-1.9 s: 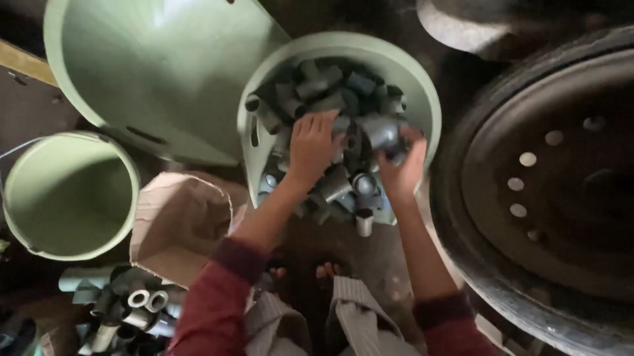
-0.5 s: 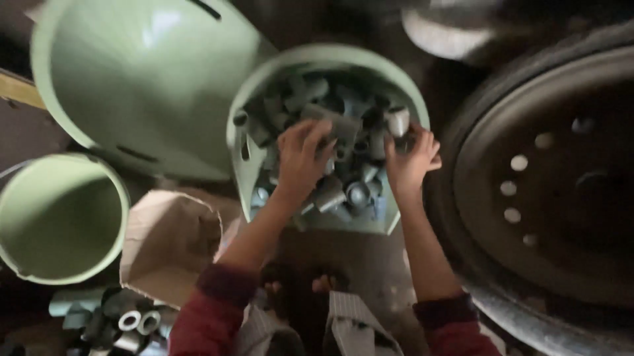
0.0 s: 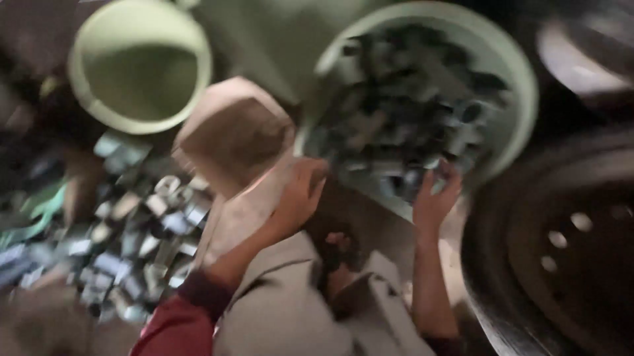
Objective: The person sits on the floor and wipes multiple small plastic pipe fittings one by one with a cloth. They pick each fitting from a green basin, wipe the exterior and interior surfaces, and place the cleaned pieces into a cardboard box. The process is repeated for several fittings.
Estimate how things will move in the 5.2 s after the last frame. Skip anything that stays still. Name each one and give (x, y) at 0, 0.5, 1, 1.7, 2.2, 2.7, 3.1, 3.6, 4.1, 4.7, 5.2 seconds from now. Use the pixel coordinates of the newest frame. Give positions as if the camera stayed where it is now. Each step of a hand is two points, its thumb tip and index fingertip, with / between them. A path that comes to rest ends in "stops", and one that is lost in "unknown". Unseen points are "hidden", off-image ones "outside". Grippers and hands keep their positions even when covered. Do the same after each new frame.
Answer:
grey-beige cloth: hidden hidden hidden (271, 298) (363, 321) (476, 261) (436, 245) outside outside outside (261, 297)
grey straight pipe coupling: hidden hidden hidden hidden hidden hidden hidden (353, 292) (299, 332) outside (209, 273)
left hand: (326, 178)/(321, 161) (248, 146)/(247, 138) (230, 146)/(221, 134) (218, 299)/(247, 235) (400, 318)/(411, 311) (329, 166)/(322, 156) (373, 184)/(384, 174) (342, 309)/(336, 219) unknown
right hand: (431, 170)/(445, 164) (261, 141)/(252, 134) (237, 139)/(237, 124) (324, 309)/(334, 314) (355, 315)/(367, 278) (405, 243)/(401, 229) (400, 216)/(398, 202) (446, 322)/(449, 262) outside outside/(302, 331) (320, 307)/(296, 295)

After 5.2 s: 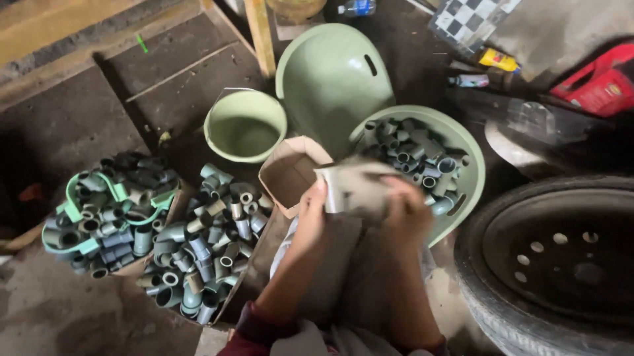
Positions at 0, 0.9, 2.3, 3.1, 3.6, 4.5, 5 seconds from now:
grey-beige cloth: (367, 188) (357, 188) (351, 221) (344, 194) (351, 210) (357, 218) (340, 216)
grey straight pipe coupling: (332, 190) (340, 185) (331, 219) (336, 213) (332, 198) (338, 206) (329, 191)
left hand: (325, 183)/(340, 179) (316, 181)/(327, 182) (307, 213)/(309, 161) (312, 195)/(330, 193) (304, 189)/(318, 174) (320, 213)/(323, 173) (316, 190)/(322, 166)
right hand: (395, 190)/(386, 181) (375, 196)/(363, 198) (351, 207)/(352, 198) (345, 205)/(339, 206) (352, 191)/(353, 181) (357, 186)/(356, 181) (347, 213)/(346, 209)

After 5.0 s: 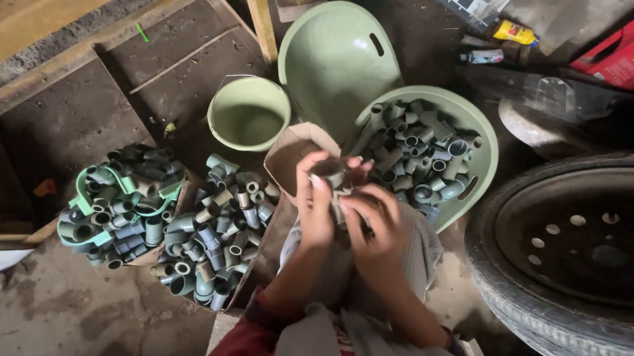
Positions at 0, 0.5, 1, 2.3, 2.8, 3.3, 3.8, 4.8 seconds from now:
grey-beige cloth: (342, 206) (353, 202) (344, 199) (333, 216) (351, 212) (347, 213) (343, 219) (346, 213)
grey straight pipe coupling: (330, 180) (336, 199) (333, 184) (329, 182) (340, 194) (337, 197) (337, 198) hidden
left hand: (315, 180)/(322, 154) (307, 194)/(322, 163) (317, 199)/(331, 154) (305, 183)/(307, 152) (318, 197)/(334, 171) (303, 204)/(333, 163) (314, 194)/(339, 159) (360, 244)/(357, 183)
right hand: (348, 203)/(347, 198) (362, 183)/(362, 179) (351, 197)/(357, 185) (346, 215)/(335, 210) (371, 189)/(367, 186) (360, 197)/(364, 187) (351, 204)/(350, 204) (358, 236)/(358, 210)

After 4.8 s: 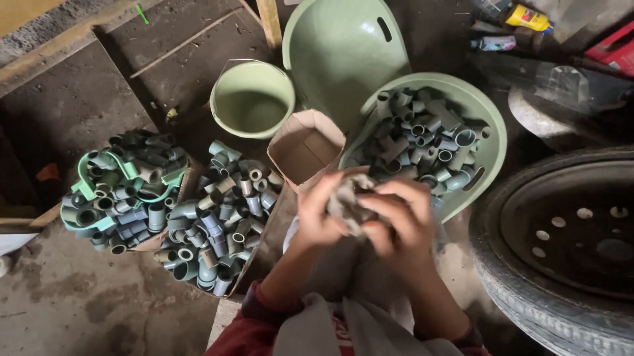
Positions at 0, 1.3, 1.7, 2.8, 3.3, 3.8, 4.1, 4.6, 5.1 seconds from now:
grey-beige cloth: (352, 201) (379, 204) (377, 203) (358, 184) (359, 183) (359, 200) (399, 191) (359, 193) (363, 213)
grey straight pipe coupling: hidden (359, 177) (352, 175) (325, 173) (329, 170) (323, 197) (346, 219) (336, 218) (338, 191)
left hand: (366, 232)/(363, 170) (358, 196)/(358, 180) (348, 190)/(328, 139) (325, 168)/(317, 157) (325, 167)/(330, 161) (341, 215)/(297, 154) (377, 268)/(360, 191) (292, 171)/(333, 175) (342, 180)/(331, 165)
right hand: (364, 224)/(364, 197) (380, 170)/(367, 175) (384, 199)/(383, 191) (368, 197)/(361, 187) (370, 198)/(360, 192) (363, 204)/(352, 196) (401, 186)/(402, 169) (367, 221)/(355, 216) (356, 204)/(359, 203)

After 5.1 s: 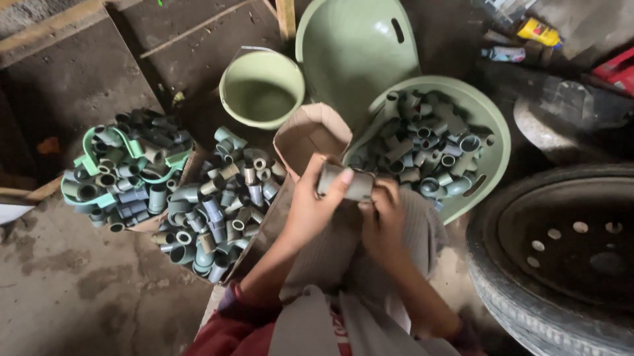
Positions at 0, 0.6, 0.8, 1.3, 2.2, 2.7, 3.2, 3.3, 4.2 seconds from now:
grey-beige cloth: (367, 210) (387, 218) (382, 214) (391, 217) (357, 233) stops
grey straight pipe coupling: (346, 184) (372, 189) (365, 178) (375, 182) (319, 127) hidden hidden hidden (294, 150)
left hand: (351, 173)/(341, 158) (363, 207)/(368, 201) (361, 227)/(355, 159) (375, 206)/(384, 195) (316, 134)/(305, 106) (307, 166)/(302, 165) (312, 168)/(307, 160) (325, 159)/(316, 151) (399, 145)/(385, 131)
right hand: (362, 199)/(364, 198) (385, 181)/(374, 184) (393, 179)/(389, 174) (396, 171)/(380, 173) (329, 138)/(324, 107) (313, 157)/(312, 148) (313, 144)/(312, 137) (333, 127)/(324, 120) (393, 145)/(400, 157)

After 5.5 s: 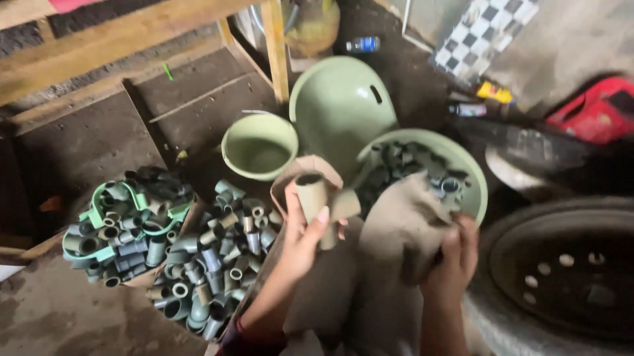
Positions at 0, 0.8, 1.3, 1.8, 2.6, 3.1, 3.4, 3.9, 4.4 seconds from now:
grey-beige cloth: (406, 227) (368, 228) (367, 230) (402, 222) (358, 244) (355, 259) (349, 242) (372, 243) (396, 239)
grey T-shaped pipe fitting: (322, 206) (350, 207) (362, 209) (345, 216) (325, 211) (332, 228) (334, 207) (340, 216) (365, 234)
left hand: (326, 210)/(311, 183) (350, 204)/(350, 186) (353, 197)/(367, 198) (323, 191)/(353, 183) (331, 211)/(316, 192) (337, 237)/(332, 202) (329, 196)/(330, 177) (342, 224)/(322, 194) (378, 255)/(366, 243)
right hand: (455, 230)/(449, 218) (382, 221)/(369, 199) (382, 248)/(365, 237) (403, 202)/(422, 215) (360, 224)/(368, 209) (361, 247)/(372, 224) (346, 242)/(351, 220) (371, 235)/(377, 213) (405, 204)/(394, 189)

